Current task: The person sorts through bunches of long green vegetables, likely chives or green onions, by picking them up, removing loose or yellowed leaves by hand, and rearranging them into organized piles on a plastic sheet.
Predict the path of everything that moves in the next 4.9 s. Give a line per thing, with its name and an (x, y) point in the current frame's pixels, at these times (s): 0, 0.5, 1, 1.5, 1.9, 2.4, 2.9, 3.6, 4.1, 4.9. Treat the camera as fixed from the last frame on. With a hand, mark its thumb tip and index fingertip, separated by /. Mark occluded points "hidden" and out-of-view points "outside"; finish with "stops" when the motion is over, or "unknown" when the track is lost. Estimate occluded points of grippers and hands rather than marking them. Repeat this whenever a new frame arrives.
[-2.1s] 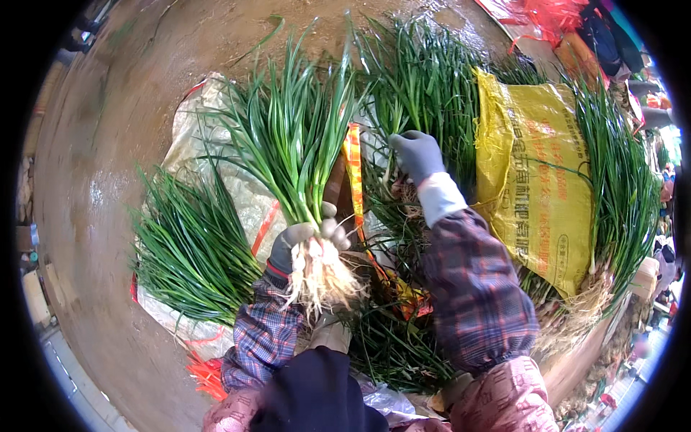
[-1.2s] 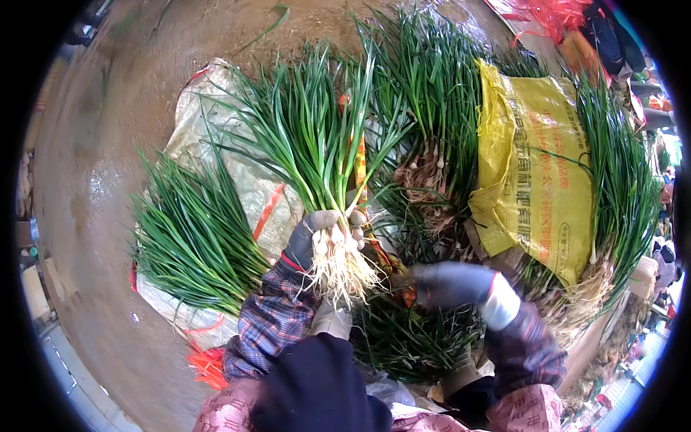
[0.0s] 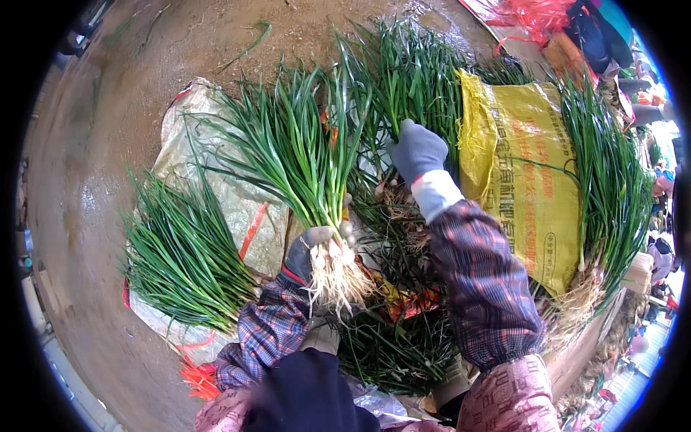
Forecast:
large bunch of green garlic stalks: (310, 178) (311, 180) (310, 184) (315, 175) (317, 187) (322, 187) (315, 190) (292, 178) (306, 173) (316, 193)
left hand: (326, 229)/(349, 211) (328, 225)/(345, 216) (322, 231)/(345, 216) (337, 227)/(357, 214) (329, 234)/(354, 222) (322, 236)/(354, 219) (315, 238)/(345, 227) (295, 239)/(345, 207) (316, 242)/(342, 222) (317, 251)/(348, 238)
right hand: (393, 136)/(407, 137) (352, 176)/(357, 180) (408, 177)/(398, 189) (413, 136)/(421, 138) (406, 152)/(395, 161) (385, 195)/(385, 189) (385, 238)/(392, 203) (386, 245)/(374, 227) (403, 136)/(409, 138) (412, 169)/(406, 192)

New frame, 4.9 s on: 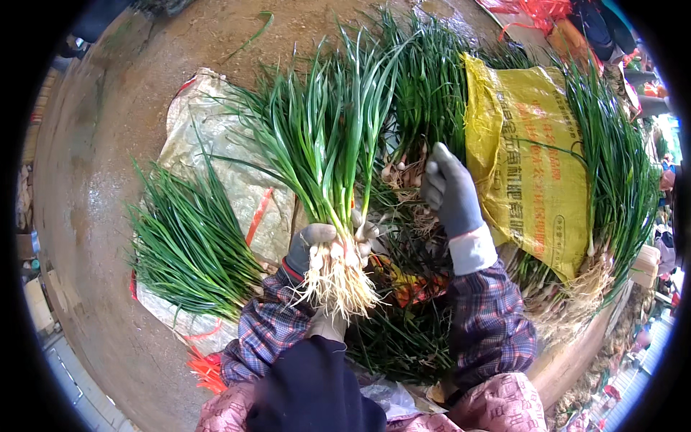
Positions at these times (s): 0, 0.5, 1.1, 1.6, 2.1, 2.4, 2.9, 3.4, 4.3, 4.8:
large bunch of green garlic stalks: (328, 173) (337, 175) (344, 175) (313, 161) (323, 176) (320, 184) (332, 185) (329, 185) (326, 191) (335, 191)
left hand: (329, 232)/(361, 219) (353, 230)/(373, 225) (349, 236)/(382, 223) (312, 225)/(345, 204) (326, 239)/(356, 225) (318, 238)/(350, 231) (335, 247)/(365, 236) (331, 244)/(363, 238) (330, 264)/(356, 233) (335, 251)/(361, 240)
right hand: (425, 150)/(419, 173) (376, 171)/(381, 173) (400, 285)/(392, 246) (399, 148)/(411, 157) (396, 198)/(393, 202) (365, 207)/(347, 212) (357, 215)/(365, 204) (431, 350)/(429, 338) (432, 196)/(426, 222) (364, 266)/(366, 242)

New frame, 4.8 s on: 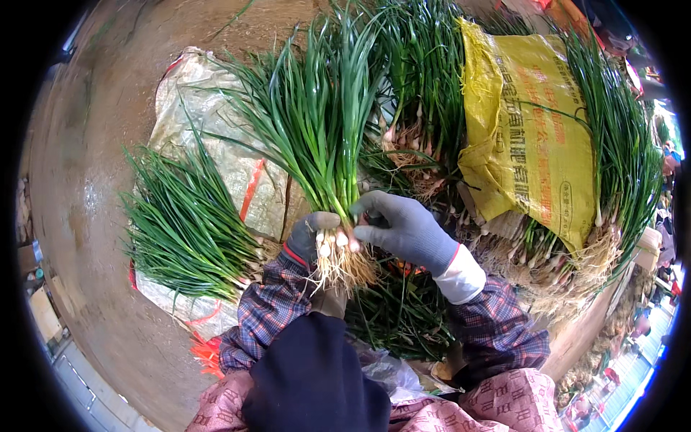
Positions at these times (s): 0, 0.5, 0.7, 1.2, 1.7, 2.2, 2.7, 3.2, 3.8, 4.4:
large bunch of green garlic stalks: (327, 157) (313, 156) (309, 157) (305, 159) (308, 154) (310, 155) (295, 157) (295, 148) (293, 144) (306, 153)
left hand: (329, 220)/(357, 207) (323, 212)/(353, 181) (322, 211)/(353, 180) (317, 216)/(354, 184) (299, 237)/(353, 187) (319, 227)/(349, 208) (294, 231)/(326, 209) (300, 221)/(338, 163) (313, 230)/(338, 193) (301, 227)/(342, 194)
right hand: (360, 233)/(362, 208) (415, 296)/(414, 291) (401, 239)/(401, 227) (409, 242)/(409, 252) (396, 110)/(416, 122) (362, 190)/(357, 194) (337, 191)/(338, 181) (382, 206)/(385, 188) (359, 162)/(364, 169) (357, 160)/(352, 165)

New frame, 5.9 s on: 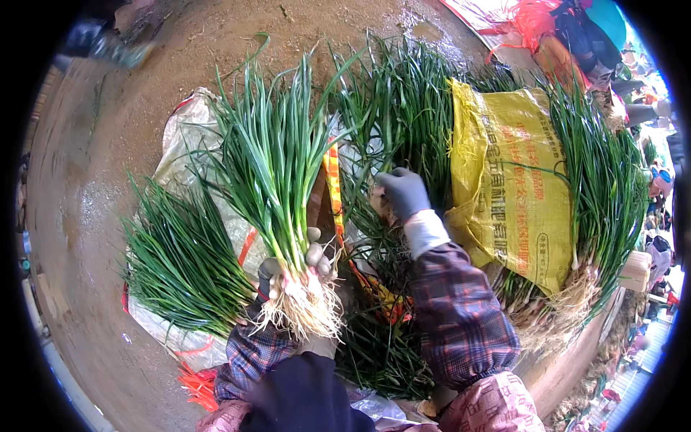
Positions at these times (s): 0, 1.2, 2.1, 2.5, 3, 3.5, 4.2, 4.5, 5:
large bunch of green garlic stalks: (281, 197) (310, 213) (303, 220) (299, 223) (306, 218) (295, 230) (301, 227) (311, 216) (270, 224)
left hand: (273, 290)/(310, 236) (319, 284)/(343, 255) (290, 268)/(332, 262) (294, 302)/(326, 269) (297, 290)/(333, 268) (285, 283)/(328, 250) (311, 284)/(346, 240) (304, 289)/(333, 241) (235, 265)/(259, 220)
right hand: (381, 174)/(381, 183) (343, 220)/(343, 226) (330, 235)/(336, 245) (421, 214)/(417, 238) (364, 179)/(368, 166) (467, 245)/(479, 207) (455, 294)/(453, 255) (314, 313)/(321, 261) (368, 314)/(361, 310)

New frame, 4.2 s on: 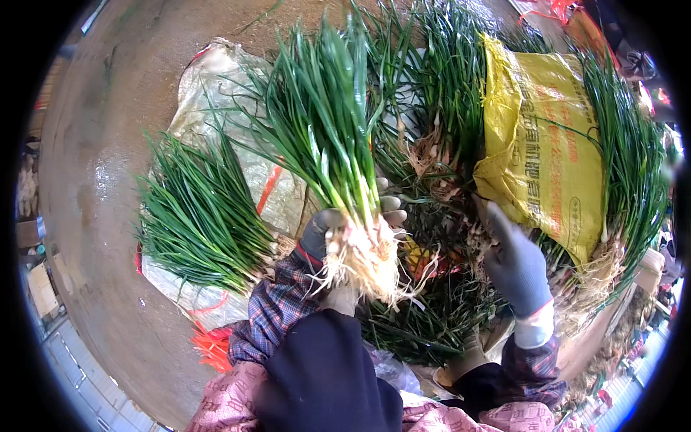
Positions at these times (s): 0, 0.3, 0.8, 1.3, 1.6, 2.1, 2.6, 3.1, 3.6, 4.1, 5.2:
large bunch of green garlic stalks: (337, 162) (349, 149) (285, 152) (279, 141) (319, 129) (385, 145) (348, 141) (169, 209) (241, 220) (228, 219) (190, 201)
left hand: (343, 224)/(384, 180) (335, 229)/(371, 178) (261, 194)/(292, 144) (259, 175)/(304, 138) (317, 189)/(358, 155) (397, 191)/(415, 179) (393, 210)/(431, 177) (207, 262)/(219, 205) (270, 247)/(282, 247) (252, 278)/(233, 264) (298, 265)/(283, 246)
right hand: (492, 254)/(493, 210) (344, 258)/(357, 199) (400, 266)/(392, 261) (344, 282)/(348, 244) (416, 280)/(413, 270) (401, 214)/(433, 174) (430, 269)/(423, 252) (410, 264)/(404, 259) (292, 254)/(288, 230) (291, 254)/(275, 232) (199, 223)/(205, 217)

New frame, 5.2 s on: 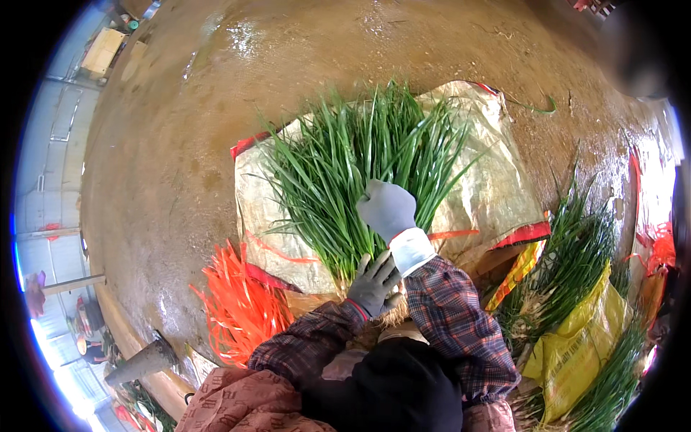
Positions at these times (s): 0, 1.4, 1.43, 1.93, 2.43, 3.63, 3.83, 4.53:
bundle of unsorted green garlic: (561, 254) (590, 274) (592, 271) (596, 303) stops
single green garlic stalk: hidden hidden hidden hidden (546, 273) (538, 290) (529, 309) (530, 312)
left hand: (399, 297)/(400, 273) (554, 283)/(548, 283) (553, 286)/(547, 286) (478, 232)/(485, 244) (517, 289)/(514, 291) (499, 309)/(504, 295) (498, 314)/(498, 305) (511, 330)/(503, 338)
right hand: (365, 199)/(371, 197) (565, 321)/(575, 311) (571, 328)/(577, 318) (587, 365)/(591, 361) (529, 293)/(530, 296) (550, 328)/(544, 334) (521, 367)/(508, 357) (535, 313)/(523, 314)

